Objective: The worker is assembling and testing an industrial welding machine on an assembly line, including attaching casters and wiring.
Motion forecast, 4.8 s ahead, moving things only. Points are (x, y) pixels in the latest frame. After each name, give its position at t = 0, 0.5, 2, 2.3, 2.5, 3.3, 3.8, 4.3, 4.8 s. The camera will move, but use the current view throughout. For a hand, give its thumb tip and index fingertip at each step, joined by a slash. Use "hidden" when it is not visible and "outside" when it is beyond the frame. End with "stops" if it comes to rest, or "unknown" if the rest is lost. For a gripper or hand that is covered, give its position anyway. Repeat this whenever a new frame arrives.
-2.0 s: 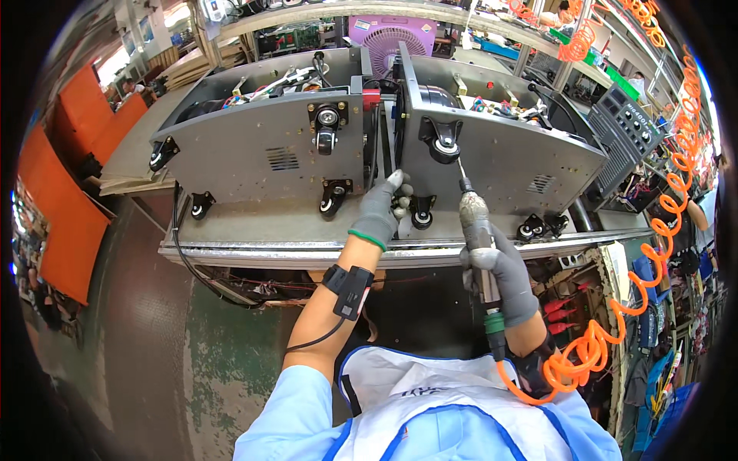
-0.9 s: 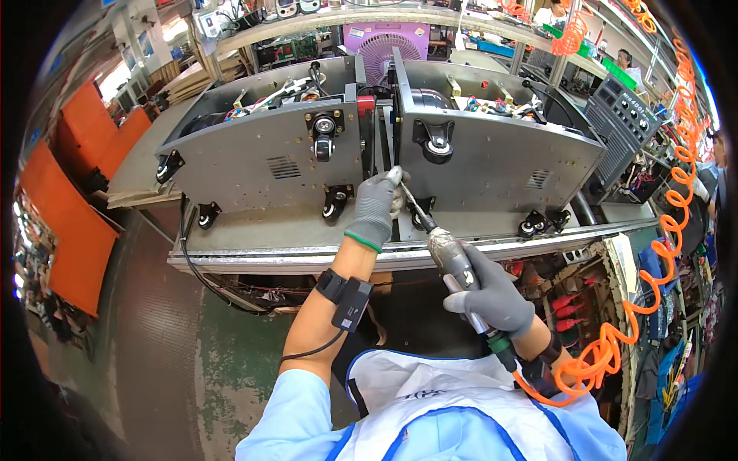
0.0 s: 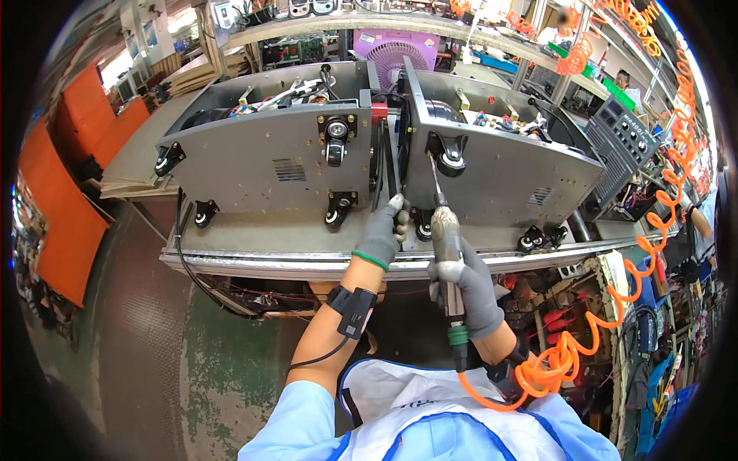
pneumatic screwdriver with orange coiled hose: (449, 259) (444, 255) (460, 273) (461, 260) (452, 252) (443, 253) (442, 248) (444, 242) (446, 240)
left hand: (399, 199)/(404, 202) (393, 189)/(399, 190) (405, 161)/(416, 166) (402, 174)/(408, 170) (398, 208)/(402, 194) (392, 206)/(394, 216) (391, 215)/(397, 217) (391, 220)/(399, 221) (391, 209)/(398, 214)
right hand: (440, 269)/(438, 240) (437, 252)/(429, 231) (457, 300)/(448, 250) (455, 281)/(447, 243) (443, 260)/(439, 229) (432, 262)/(433, 226) (434, 263)/(433, 233) (440, 248)/(432, 223) (439, 229)/(429, 216)

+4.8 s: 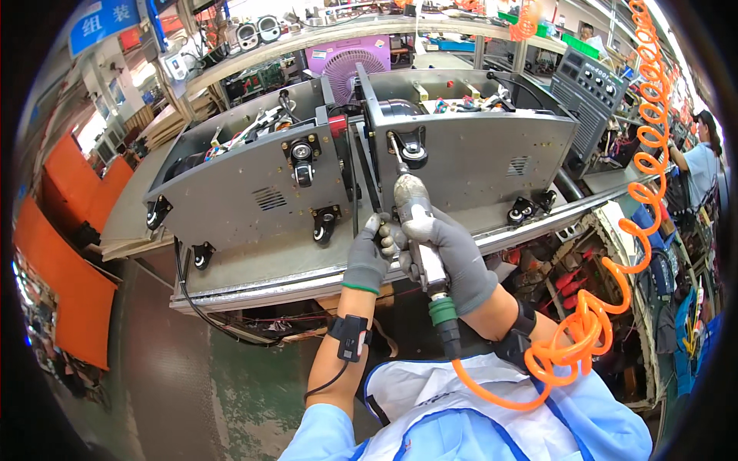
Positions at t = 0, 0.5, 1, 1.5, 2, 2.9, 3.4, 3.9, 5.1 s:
pneumatic screwdriver with orange coiled hose: (421, 233) (439, 265) (460, 261) (476, 232) (464, 220) (453, 219) (444, 220) (460, 251) (649, 341)
left hand: (373, 214)/(381, 217) (356, 169)/(369, 175) (366, 167)/(380, 175) (400, 138)/(387, 115) (388, 136)/(388, 120) (385, 137)/(386, 122) (358, 126)/(361, 119) (363, 130)/(368, 122) (644, 241)/(644, 240)
right hand: (410, 224)/(401, 213) (439, 288)/(423, 255) (456, 295)/(445, 229) (479, 254)/(459, 213) (455, 226)/(444, 214) (443, 209)/(434, 205) (445, 188)/(418, 192) (456, 262)/(434, 233) (640, 346)/(649, 340)

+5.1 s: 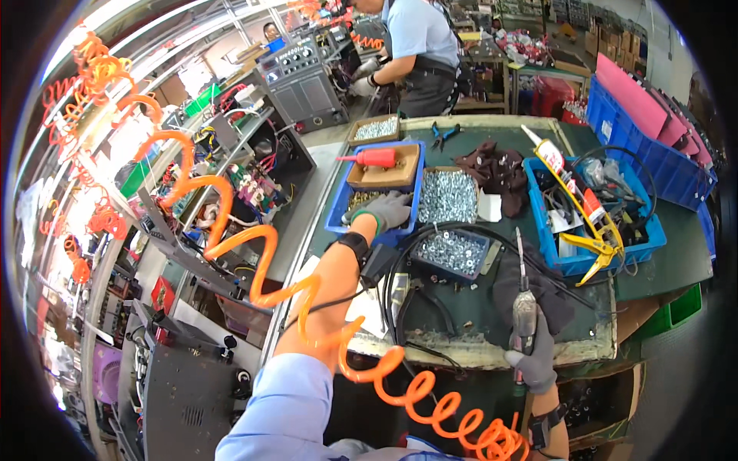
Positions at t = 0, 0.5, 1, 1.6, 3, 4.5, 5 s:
pneumatic screwdriver with orange coiled hose: (525, 320) (522, 314) (518, 313) (440, 385) (310, 444) (245, 401) (239, 402)
black swivel caster: (241, 384) (241, 384) (241, 384) (241, 384) (256, 399) (186, 366) (184, 366)
handful of brass screws: hidden (378, 208) (356, 259) (323, 335) hidden hidden hidden
left hand: (404, 210)/(408, 201) (401, 214)/(395, 214) (359, 178)/(360, 187) (311, 316)/(324, 317) (255, 406)/(249, 410) (176, 360)/(191, 379) (178, 359)/(192, 379)
right hand: (510, 357)/(527, 309) (508, 347)/(528, 302) (505, 345)/(526, 295) (462, 394)/(428, 378) outside/(304, 431) (246, 422)/(234, 388) (242, 425)/(231, 388)

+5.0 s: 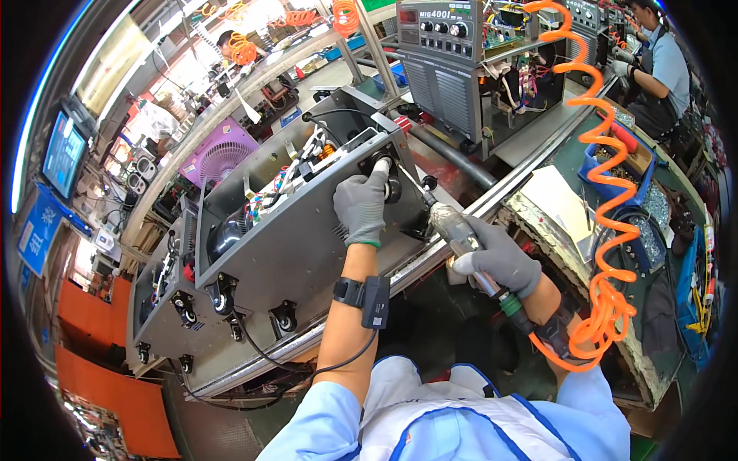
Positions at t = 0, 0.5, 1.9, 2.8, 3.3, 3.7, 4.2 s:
pneumatic screwdriver with orange coiled hose: (465, 242) (463, 238) (460, 278) (461, 281) (452, 260) (444, 249) (439, 247)
handful of brass screws: hidden hidden (371, 227) (379, 228) (379, 224) (383, 237) (379, 238)
left hand: (386, 164)/(377, 193) (385, 163)/(376, 192) (364, 200)/(375, 197) (372, 203)/(380, 203) (371, 202)/(379, 200) (376, 215)/(384, 215) (374, 214)/(383, 213)
right hand: (460, 267)/(450, 224) (461, 260)/(447, 224) (469, 316)/(447, 273) (464, 315)/(447, 272) (451, 295)/(440, 250) (441, 277)/(431, 242) (440, 261)/(424, 239)

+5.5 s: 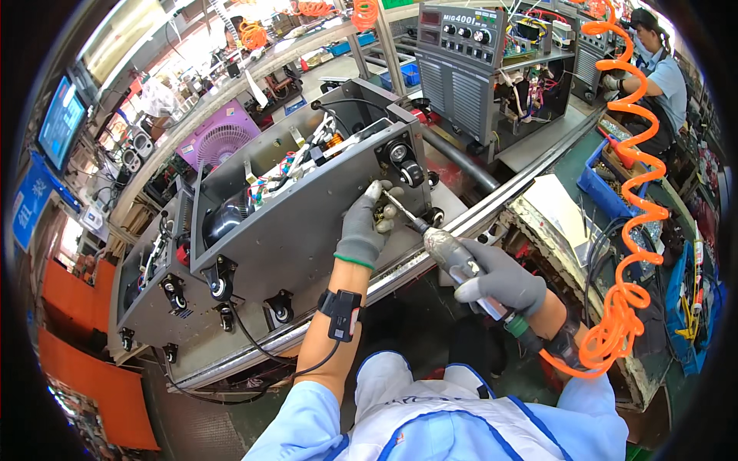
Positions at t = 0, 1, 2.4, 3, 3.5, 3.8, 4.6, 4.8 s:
pneumatic screwdriver with orange coiled hose: (460, 264) (463, 257) (462, 244) (481, 265) (471, 256) (480, 221) (484, 211) (481, 210)
handful of brass screws: (381, 212) (378, 207) (381, 210) (381, 219) (382, 226) (382, 230) (393, 240) (396, 240)
left hand: (377, 184)/(386, 185) (376, 174)/(389, 175) (379, 186)/(386, 186) (386, 178)/(397, 190) (381, 177)/(398, 183) (381, 219)/(383, 209) (394, 217)/(402, 217) (397, 216)/(405, 217)
right hand: (463, 295)/(446, 250) (464, 290)/(445, 249) (467, 266)/(448, 245) (484, 302)/(462, 254) (473, 296)/(455, 245) (478, 243)/(463, 212) (486, 219)/(462, 204) (486, 212)/(459, 205)

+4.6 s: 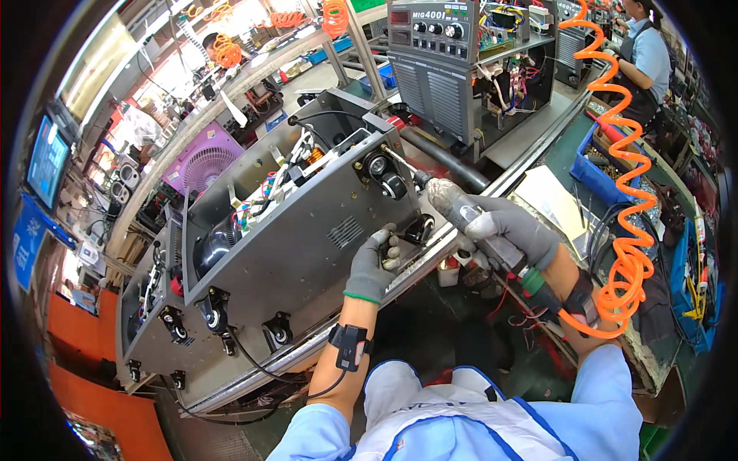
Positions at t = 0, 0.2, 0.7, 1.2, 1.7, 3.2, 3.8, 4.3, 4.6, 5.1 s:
pneumatic screwdriver with orange coiled hose: (473, 219) (469, 218) (493, 267) (486, 295) (478, 318) (474, 284) (462, 272) stops
left hand: (383, 229)/(391, 228) (386, 227)/(394, 227) (394, 214)/(404, 221) (408, 222)/(415, 230) (411, 254)/(421, 257) (392, 245)/(391, 240) (397, 243)/(390, 239) (392, 233)/(385, 245) (390, 231)/(380, 243) (383, 228)/(375, 236)
right hand: (475, 228)/(449, 213) (475, 220)/(446, 213) (501, 294)/(477, 257) (490, 324)/(471, 289) (484, 340)/(465, 310) (472, 305)/(463, 267) (462, 296)/(465, 250) (466, 293)/(462, 247) stops

